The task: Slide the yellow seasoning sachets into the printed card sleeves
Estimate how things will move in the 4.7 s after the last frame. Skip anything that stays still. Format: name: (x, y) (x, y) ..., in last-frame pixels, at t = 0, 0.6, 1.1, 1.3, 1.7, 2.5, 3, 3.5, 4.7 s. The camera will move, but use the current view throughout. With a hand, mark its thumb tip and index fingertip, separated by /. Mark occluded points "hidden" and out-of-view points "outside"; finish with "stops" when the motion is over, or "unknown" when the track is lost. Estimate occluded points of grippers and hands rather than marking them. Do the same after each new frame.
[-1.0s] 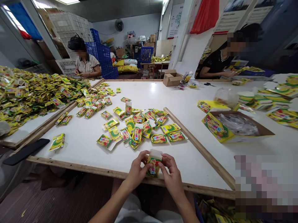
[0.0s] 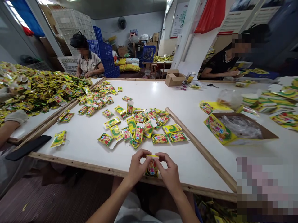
yellow-green printed card sleeve: (139, 134) (139, 134) (141, 133) (152, 153) (152, 166) (151, 166) (153, 166) hidden hidden
yellow-green printed card sleeve: (135, 144) (135, 144) (135, 144) (135, 144) (135, 144) (135, 144) (135, 144) (140, 142) (143, 165)
left hand: (151, 157)/(152, 155) (151, 159)/(154, 157) (141, 135)/(137, 125) (147, 154)/(145, 141) (151, 158)/(152, 155) (150, 155)/(151, 156) (152, 160)/(151, 152) (140, 147)/(139, 137) (143, 154)/(142, 148)
right hand: (155, 158)/(155, 155) (159, 162)/(157, 161) (216, 183)/(217, 184) (167, 162)/(167, 155) (158, 157)/(155, 157) (155, 156)/(154, 155) (158, 162)/(157, 158) (208, 186)/(207, 183) (151, 154)/(150, 149)

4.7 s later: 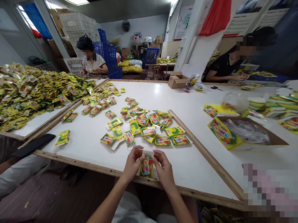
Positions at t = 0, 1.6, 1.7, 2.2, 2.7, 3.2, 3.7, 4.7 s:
yellow-green printed card sleeve: (108, 140) (109, 140) (111, 144) (153, 166) (153, 167) (154, 167) (154, 170) hidden
left hand: (146, 155)/(145, 149) (104, 146)/(114, 137) (108, 149)/(114, 140) (150, 161)/(147, 153) (153, 159)/(151, 152) (154, 156)/(154, 155) (154, 164)/(156, 160) (154, 140)/(152, 128)

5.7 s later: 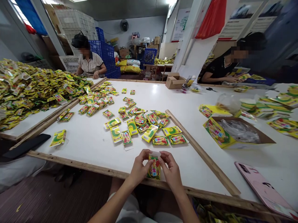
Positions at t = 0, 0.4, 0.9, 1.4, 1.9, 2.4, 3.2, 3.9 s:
yellow-green printed card sleeve: (126, 138) (126, 138) (126, 138) (126, 138) (128, 137) (153, 164) (153, 168) (153, 168)
left hand: (154, 160)/(152, 153) (154, 160)/(156, 159) (154, 155)/(155, 156) (153, 159)/(154, 156) (123, 141)/(133, 139) (152, 160)/(148, 149) (151, 158)/(154, 158) (153, 156)/(153, 156)
right hand: (159, 158)/(160, 153) (159, 161)/(159, 160) (158, 155)/(157, 157) (163, 161)/(161, 161) (212, 185)/(211, 183) (159, 161)/(159, 158) (159, 160)/(159, 156) (156, 158)/(156, 157)

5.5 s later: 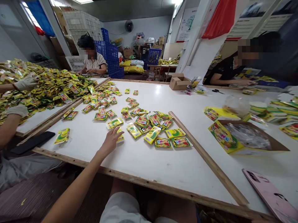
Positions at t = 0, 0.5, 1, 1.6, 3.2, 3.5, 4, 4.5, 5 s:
yellow-green printed card sleeve: (119, 136) (138, 154) (158, 171) (159, 172) (158, 169) (193, 185) hidden hidden hidden
yellow-green printed card sleeve: (134, 131) (134, 131) (134, 131) (134, 131) (134, 131) (134, 131) (132, 132) (159, 167) (157, 170)
left hand: (114, 140)/(124, 132) (138, 160)/(141, 151) (156, 163)/(153, 153) (156, 162)/(158, 158) (155, 160)/(157, 160) (152, 153)/(152, 146) (142, 142)/(140, 139) (152, 156)/(148, 155) (155, 162)/(154, 158)

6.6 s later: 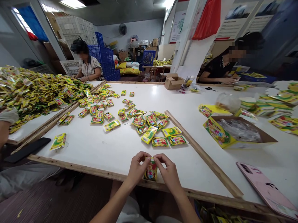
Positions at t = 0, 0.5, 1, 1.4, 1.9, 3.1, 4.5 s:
yellow-green printed card sleeve: (151, 169) (160, 172) hidden hidden hidden hidden hidden
yellow-green printed card sleeve: (149, 134) (149, 134) (150, 133) (157, 157) (153, 168) (151, 168) hidden
left hand: (151, 157)/(151, 158) (151, 161)/(153, 156) (151, 141)/(149, 131) (152, 157)/(149, 149) (152, 162)/(153, 158) (151, 157)/(150, 158) (162, 151)/(163, 139)
right hand: (154, 158)/(153, 159) (167, 165)/(164, 163) unknown

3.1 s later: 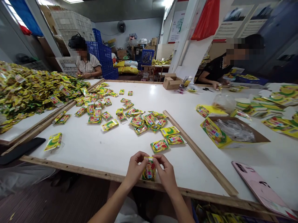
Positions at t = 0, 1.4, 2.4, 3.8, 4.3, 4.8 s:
yellow-green printed card sleeve: (159, 146) (162, 146) (156, 171) (155, 171) (170, 175) hidden
left hand: (149, 158)/(149, 158) (161, 152)/(161, 140) (155, 163)/(156, 162) (154, 161)/(156, 160) (146, 157)/(147, 151) (110, 118)/(106, 114)
right hand: (153, 158)/(152, 157) (222, 193)/(218, 188) (160, 161)/(159, 159) (160, 162)/(158, 161) (178, 170)/(174, 168) unknown

